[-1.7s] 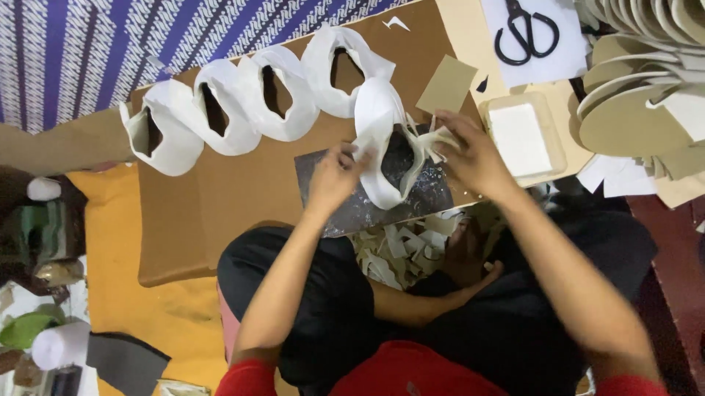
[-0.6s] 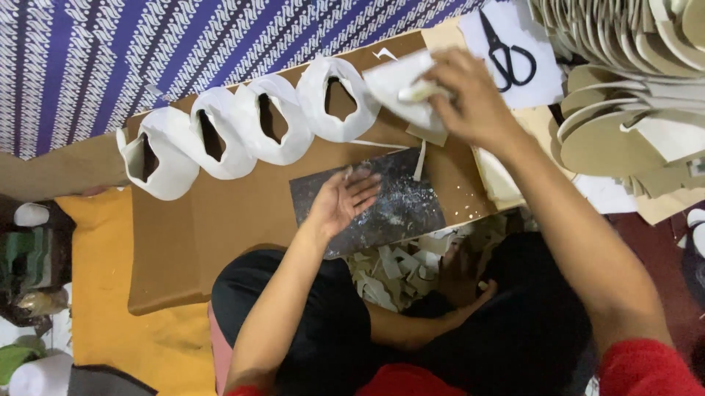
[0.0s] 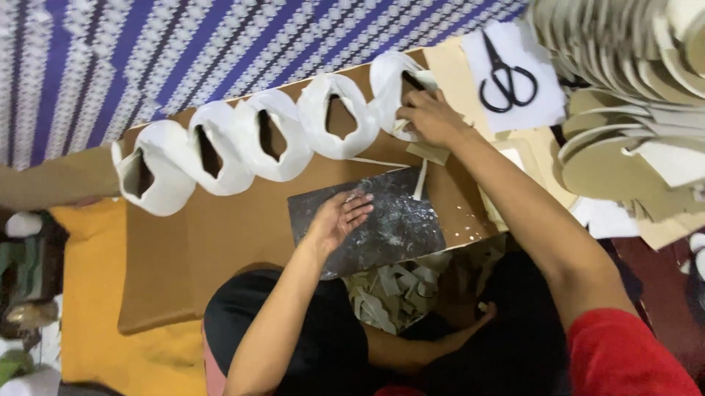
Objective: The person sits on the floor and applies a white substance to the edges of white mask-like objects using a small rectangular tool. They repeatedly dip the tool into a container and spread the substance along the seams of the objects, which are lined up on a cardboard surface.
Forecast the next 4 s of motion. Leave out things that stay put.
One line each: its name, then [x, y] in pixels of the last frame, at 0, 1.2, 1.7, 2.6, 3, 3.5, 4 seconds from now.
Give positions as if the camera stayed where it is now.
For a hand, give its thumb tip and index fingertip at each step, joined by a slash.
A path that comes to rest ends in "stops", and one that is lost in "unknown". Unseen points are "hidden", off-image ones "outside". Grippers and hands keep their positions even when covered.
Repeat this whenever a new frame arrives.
white fabric shoe upper: hidden outside [379, 206] [358, 212] [382, 227] [369, 243] [374, 261]
small folded applicator pad: [403, 129] hidden [439, 201] [398, 241] [407, 257] [410, 250] [411, 243]
left hand: [352, 191]/[362, 192] [335, 184]/[353, 185] [326, 179]/[340, 169] [339, 187]/[337, 180] [350, 195]/[315, 170] [362, 229]/[357, 220] [345, 209]/[349, 209]
right hand: [404, 128]/[397, 121] outside [442, 193]/[429, 190] [397, 249]/[393, 236] [402, 258]/[394, 250] [410, 255]/[400, 244] [409, 246]/[406, 235]

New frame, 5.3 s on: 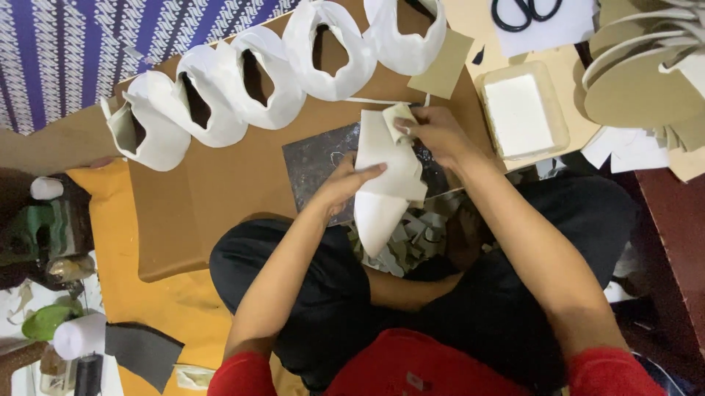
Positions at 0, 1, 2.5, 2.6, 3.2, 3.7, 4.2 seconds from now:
white fabric shoe upper: [388, 176] [392, 172] [396, 162] [395, 162] [391, 167] [392, 160] [381, 163]
small folded applicator pad: [400, 121] [528, 78] [426, 96] [396, 99] [377, 130] [424, 95] [372, 167]
left hand: [389, 169]/[371, 158] [409, 166]/[395, 137] [410, 172]/[392, 145] [408, 175]/[390, 146] [405, 178]/[383, 152] [405, 181]/[383, 162] [410, 215]/[387, 177]
right hand: [393, 125]/[403, 115] [534, 80]/[542, 67] [421, 96]/[432, 87] [390, 103]/[403, 95] [392, 126]/[391, 118] [421, 108]/[421, 95] [378, 160]/[375, 155]

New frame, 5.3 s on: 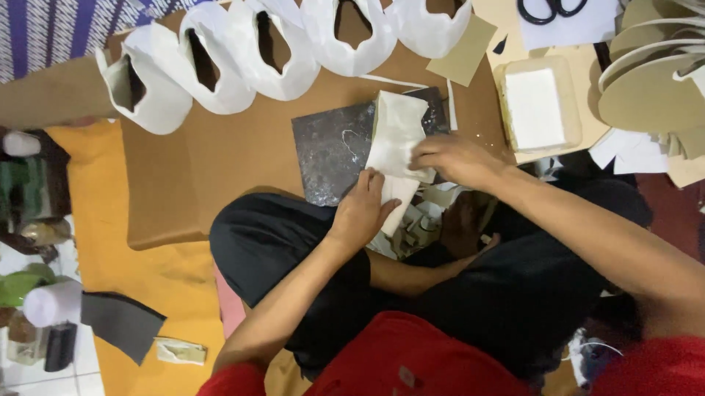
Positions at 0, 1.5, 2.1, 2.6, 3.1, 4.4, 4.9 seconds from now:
small folded applicator pad: [422, 168] [371, 133] [370, 130] [390, 169] [393, 125] [437, 79] [432, 94]
left hand: [398, 200]/[377, 178] [396, 208]/[375, 181] [398, 212]/[376, 177] [371, 196]/[364, 157] [356, 121]/[381, 120] [382, 168]/[388, 112] [388, 111]/[381, 103]
right hand: [424, 165]/[414, 167] [387, 140]/[378, 131] [376, 125]/[377, 126] [395, 168]/[394, 169] [397, 135]/[392, 128] [433, 92]/[435, 81] [432, 87]/[436, 81]

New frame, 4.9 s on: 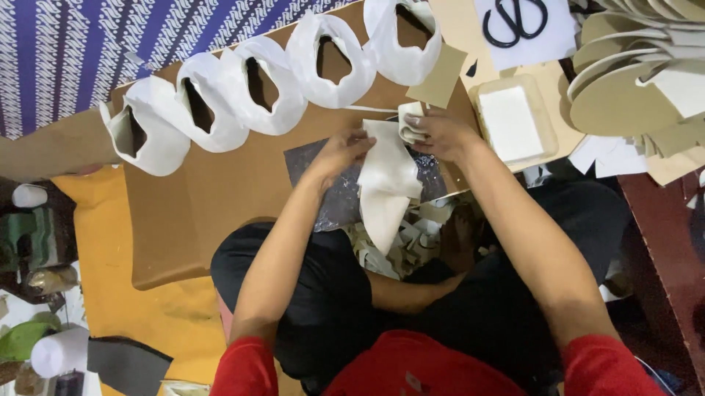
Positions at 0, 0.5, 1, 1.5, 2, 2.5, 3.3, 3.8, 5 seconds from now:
white fabric shoe upper: [388, 179] [392, 180] [394, 182] [384, 137] [388, 143] [374, 140] [374, 146] [381, 156] [388, 173]
small folded applicator pad: [411, 122] [406, 114] [413, 132] [442, 93] [434, 117] [398, 144] [401, 151] [442, 119] [430, 181]
left hand: [371, 141]/[365, 134] [378, 156]/[379, 145] [373, 139]/[363, 135] [368, 124]/[369, 116] [387, 139]/[391, 157] [376, 145]/[382, 134] [360, 153]/[380, 139] [364, 163]/[374, 143] [376, 164]/[354, 149]
right hand: [409, 116]/[414, 110] [401, 108]/[404, 102] [410, 123]/[413, 120] [436, 89]/[425, 81] [433, 109]/[424, 104] [410, 146]/[402, 130] [409, 154]/[398, 142] [438, 127]/[441, 116] [430, 176]/[437, 163]

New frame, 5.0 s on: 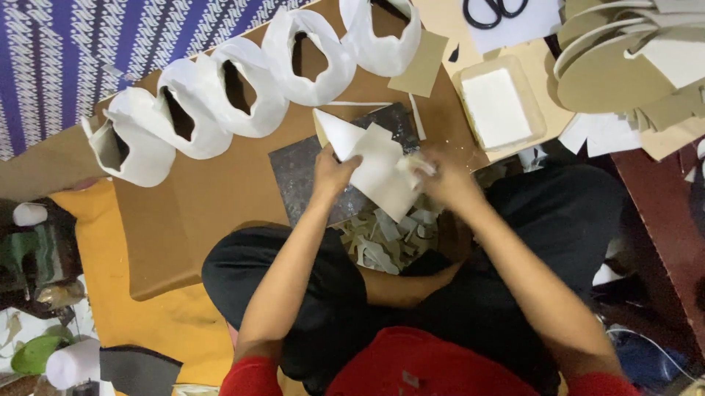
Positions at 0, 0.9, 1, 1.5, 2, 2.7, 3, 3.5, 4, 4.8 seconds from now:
white fabric shoe upper: [374, 165] [375, 159] [376, 156] [361, 145] [372, 165] [368, 157] [372, 162] [373, 160] [362, 149] [362, 153]
small folded applicator pad: [416, 169] [472, 96] [472, 94] [359, 168] [377, 137] [402, 176] [408, 197] [414, 190] [409, 139] [367, 118]
left hand: [361, 157]/[339, 143] [391, 187]/[369, 159] [393, 186]/[365, 160] [397, 200]/[354, 171] [401, 201]/[355, 173] [399, 214]/[355, 171] [397, 212]/[356, 172] [357, 129]/[307, 122] [321, 156]/[280, 136] [346, 162]/[351, 143]
right hand: [416, 165]/[423, 151] [472, 103]/[479, 94] [470, 108]/[477, 98] [361, 161]/[362, 154] [386, 131]/[385, 124] [398, 169]/[403, 167] [403, 190]/[409, 186] [410, 191]/[418, 184] [408, 139]/[409, 131] [372, 117]/[371, 115]

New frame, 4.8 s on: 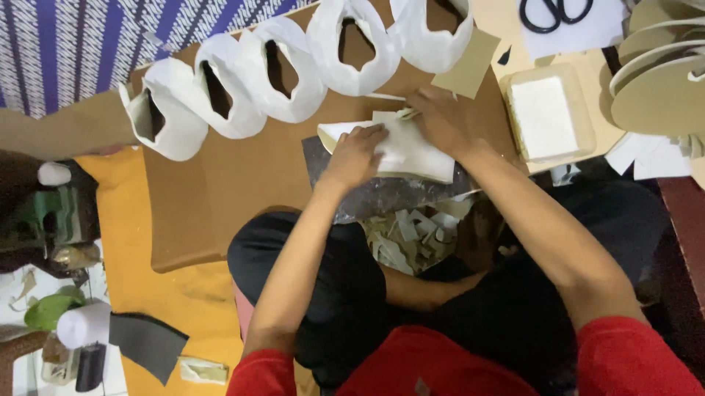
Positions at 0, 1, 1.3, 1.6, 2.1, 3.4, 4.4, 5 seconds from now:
white fabric shoe upper: [394, 148] [396, 152] [400, 146] [401, 153] [401, 156] [395, 142] [400, 151] [367, 148]
small folded applicator pad: [407, 113] [421, 143] [417, 196] [436, 142] [445, 183] [432, 145] [448, 167] [402, 197]
left hand: [377, 156]/[385, 137] [390, 149]/[390, 137] [407, 169]/[391, 139] [409, 176]/[391, 137] [409, 177]/[389, 140] [415, 174]/[389, 144] [402, 164]/[373, 143] [371, 155]/[383, 161]
right hand: [412, 113]/[411, 110] [427, 146]/[418, 143] [428, 193]/[421, 193] [445, 147]/[441, 140] [455, 184]/[445, 181] [435, 157]/[429, 153] [447, 168]/[450, 157] [419, 200]/[405, 196]

